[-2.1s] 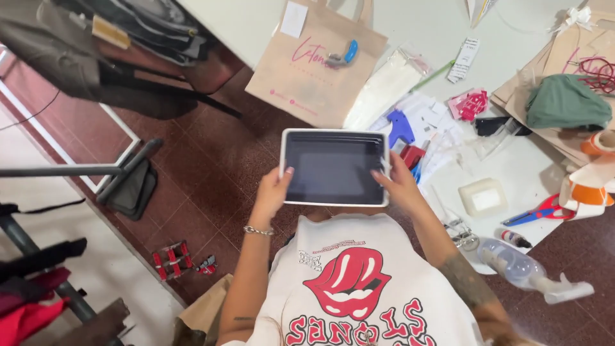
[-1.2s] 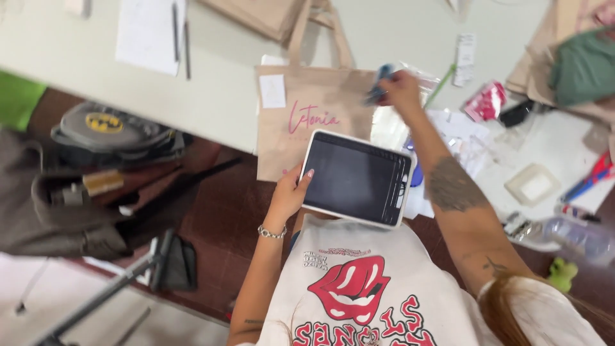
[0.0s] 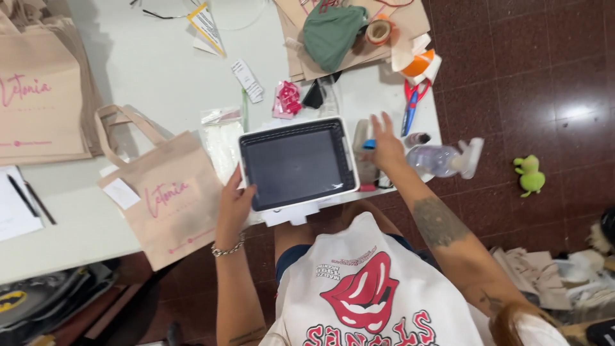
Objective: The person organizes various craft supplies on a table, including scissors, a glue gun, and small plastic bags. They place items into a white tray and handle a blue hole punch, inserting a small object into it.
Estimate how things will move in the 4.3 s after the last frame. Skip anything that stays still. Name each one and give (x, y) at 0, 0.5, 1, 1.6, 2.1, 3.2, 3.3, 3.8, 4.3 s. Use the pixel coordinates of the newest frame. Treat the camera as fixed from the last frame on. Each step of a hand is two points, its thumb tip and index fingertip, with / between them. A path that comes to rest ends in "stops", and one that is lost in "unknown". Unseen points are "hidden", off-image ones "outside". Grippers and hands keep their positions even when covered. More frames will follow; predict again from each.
white tray with dark interior: (297, 165) (295, 158) (358, 128) (359, 112) (354, 130) (369, 103) (368, 104) (363, 110) (362, 111)
small blue stapler: (370, 145) (399, 128) (481, 156) (589, 121) (574, 101) (550, 88) (534, 74) (390, 63) (373, 72)
small translucent plastic box: (370, 136) (386, 118) (438, 128) (556, 80) (537, 66) (507, 56) (487, 55) (365, 69) (351, 76)
left hand: (256, 188)/(242, 159) (248, 184)/(237, 151) (325, 148)/(309, 121) (322, 135)/(302, 110) (341, 170)/(322, 157) (396, 146)/(396, 144) (393, 146)/(392, 146) (380, 152)/(381, 157) (380, 153)/(381, 159)
right hand: (363, 160)/(374, 117) (371, 131)/(400, 106) (475, 136)/(446, 98) (589, 88)/(567, 71) (570, 73)/(551, 58) (527, 68)/(541, 48) (505, 60)/(518, 51) (385, 72)/(384, 59) (369, 80)/(368, 68)

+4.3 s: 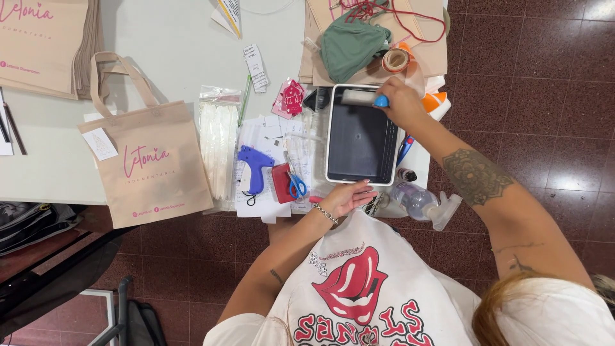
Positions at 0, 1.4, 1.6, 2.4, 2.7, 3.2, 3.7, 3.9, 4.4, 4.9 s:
small blue stapler: (381, 101) (428, 150) (464, 128) (376, 110) (377, 113) (323, 205) (280, 224) (303, 220) (315, 208) (315, 201)
red-handled scissors with blue blades: (406, 146) (421, 142) (439, 129) (377, 126) (379, 131) (383, 122) stops
clear plastic tag fastener strips: hidden hidden hidden hidden hidden (323, 158) (323, 158) (326, 160) (364, 128) (355, 121)
left hand: (369, 179)/(369, 184) (330, 182)/(336, 184) (328, 183)/(334, 184) (305, 190)/(312, 190) (299, 193)/(306, 193) (322, 208)/(326, 192) (293, 228)/(292, 212) (315, 224)/(316, 207) (327, 214)/(326, 199) (326, 207)/(325, 195)
right hand: (376, 106)/(378, 94) (435, 149)/(414, 140) (436, 134)/(435, 119) (380, 120)/(385, 118) (380, 126)/(388, 120) (319, 207)/(318, 194) (338, 193)/(332, 178) (338, 190)/(334, 174) (360, 128)/(365, 124) (350, 122)/(356, 113)

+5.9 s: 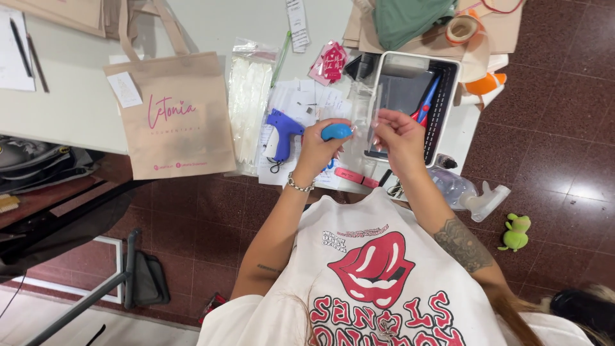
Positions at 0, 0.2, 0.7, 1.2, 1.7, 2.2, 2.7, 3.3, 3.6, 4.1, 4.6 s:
small blue stapler: (336, 133) (338, 134) (331, 138) (323, 145) (326, 144) (329, 145) (358, 124) (304, 150) (311, 150) (304, 153) (309, 139)
clear plastic tag fastener strips: (366, 117) (381, 119) (406, 102) (396, 90) (399, 105) (388, 100) (384, 106) (387, 97) stops
left hand: (353, 134)/(350, 122) (354, 138)/(351, 126) (347, 138)/(341, 130) (338, 145)/(334, 138) (341, 144)/(337, 140) (345, 145)/(339, 140) (370, 127)/(364, 118) (318, 146)/(312, 144) (324, 148)/(323, 145) (319, 149)/(314, 148) (321, 134)/(316, 128)
right hand: (374, 126)/(377, 115) (390, 125)/(396, 115) (414, 111)/(416, 107) (373, 111)/(388, 95) (397, 114)/(408, 112) (394, 104)/(399, 95) (387, 116)/(389, 111) (391, 94)/(399, 86) (347, 82)/(366, 63) (343, 103)/(360, 81) (339, 121)/(352, 105)

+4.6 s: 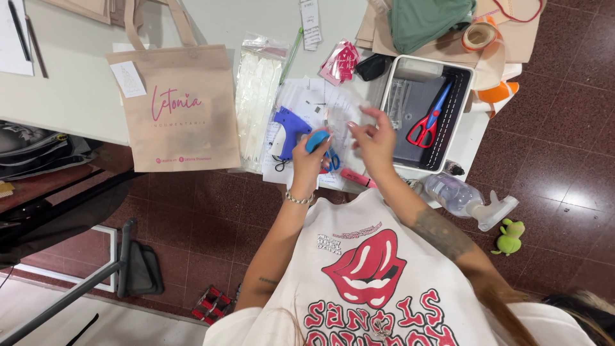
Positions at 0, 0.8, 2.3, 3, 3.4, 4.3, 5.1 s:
small blue stapler: (317, 141) (344, 133) (274, 189) (239, 173) (211, 150) (268, 122) (230, 123)
blue tagging gun: (290, 127) (290, 127) (290, 127) (280, 127) (274, 150) (325, 212) (322, 194)
clear plastic tag fastener strip: (341, 117) (364, 115) (288, 185) (251, 172) (224, 145) (276, 114) (255, 161)
left hand: (330, 137)/(324, 130) (364, 129)/(355, 119) (285, 180)/(284, 176) (250, 165)/(251, 161) (225, 138)/(227, 131) (301, 126)/(292, 104) (266, 115)/(254, 104)
right hand: (349, 125)/(363, 109) (376, 135)/(393, 123) (361, 137)/(363, 129) (278, 125)/(290, 109) (286, 155)/(279, 122) (344, 216)/(328, 191) (334, 191)/(317, 163)

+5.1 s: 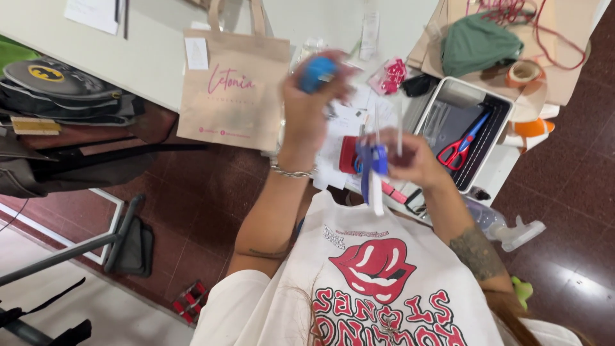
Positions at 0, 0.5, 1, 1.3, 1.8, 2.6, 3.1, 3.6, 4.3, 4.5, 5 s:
small blue stapler: (317, 74) (280, 143) (386, 142) (372, 167) (340, 175) (402, 147) (420, 138) (403, 125) (421, 121) (392, 115) (319, 134)
blue tagging gun: (373, 165) (329, 115) (334, 117) stops
clear plastic tag fastener strip: (330, 115) (307, 142) (413, 130) (436, 125) (435, 125) (447, 125) (443, 130) hidden hidden hidden hidden
left hand: (350, 73)/(343, 61) (299, 139)/(292, 131) (399, 149)/(395, 137) (384, 173)/(380, 163) (351, 176)/(345, 173) (409, 153)/(407, 142) (433, 144)/(426, 133) (419, 130)/(408, 126) (440, 124)/(430, 125) (408, 117)/(400, 114) (332, 133)/(326, 133)
right hand: (380, 169)/(369, 141) (321, 112)/(337, 104) (405, 149)/(412, 137) (435, 127)/(443, 126) (433, 133)/(444, 123) (445, 124)/(451, 128) (441, 132)/(451, 126) (421, 130)/(442, 123) (447, 129)/(450, 124) (443, 127)/(450, 125) (427, 121)/(451, 112)

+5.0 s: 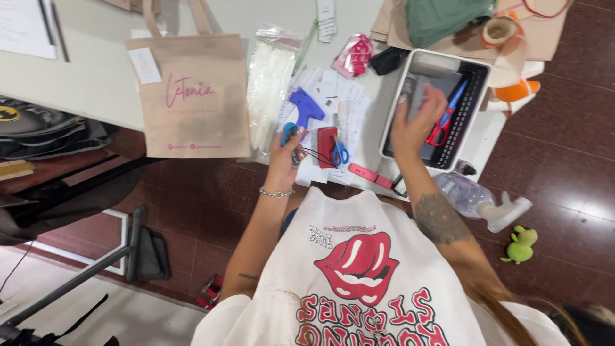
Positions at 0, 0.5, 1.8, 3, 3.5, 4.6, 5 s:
small blue stapler: (288, 135) (313, 147) (334, 151) (386, 132) (329, 149) (306, 155) (311, 151)
clear plastic tag fastener strips: (413, 94) (410, 101) (410, 101) (419, 116) (414, 91) (409, 99) (409, 99)
clear plastic tag fastener strip: (353, 120) (354, 118) (433, 95) hidden hidden hidden hidden
left hand: (302, 131)/(296, 131) (327, 147)/(321, 146) (351, 152)/(343, 146) (395, 139)/(394, 128) (344, 150)/(339, 138) (323, 154)/(318, 147) (326, 152)/(321, 144)
right hand: (402, 99)/(425, 86) (357, 117)/(367, 99) (436, 100)/(446, 92) (419, 118)/(420, 108) (407, 94)/(418, 87) (429, 94)/(427, 90) (443, 85)/(452, 79)

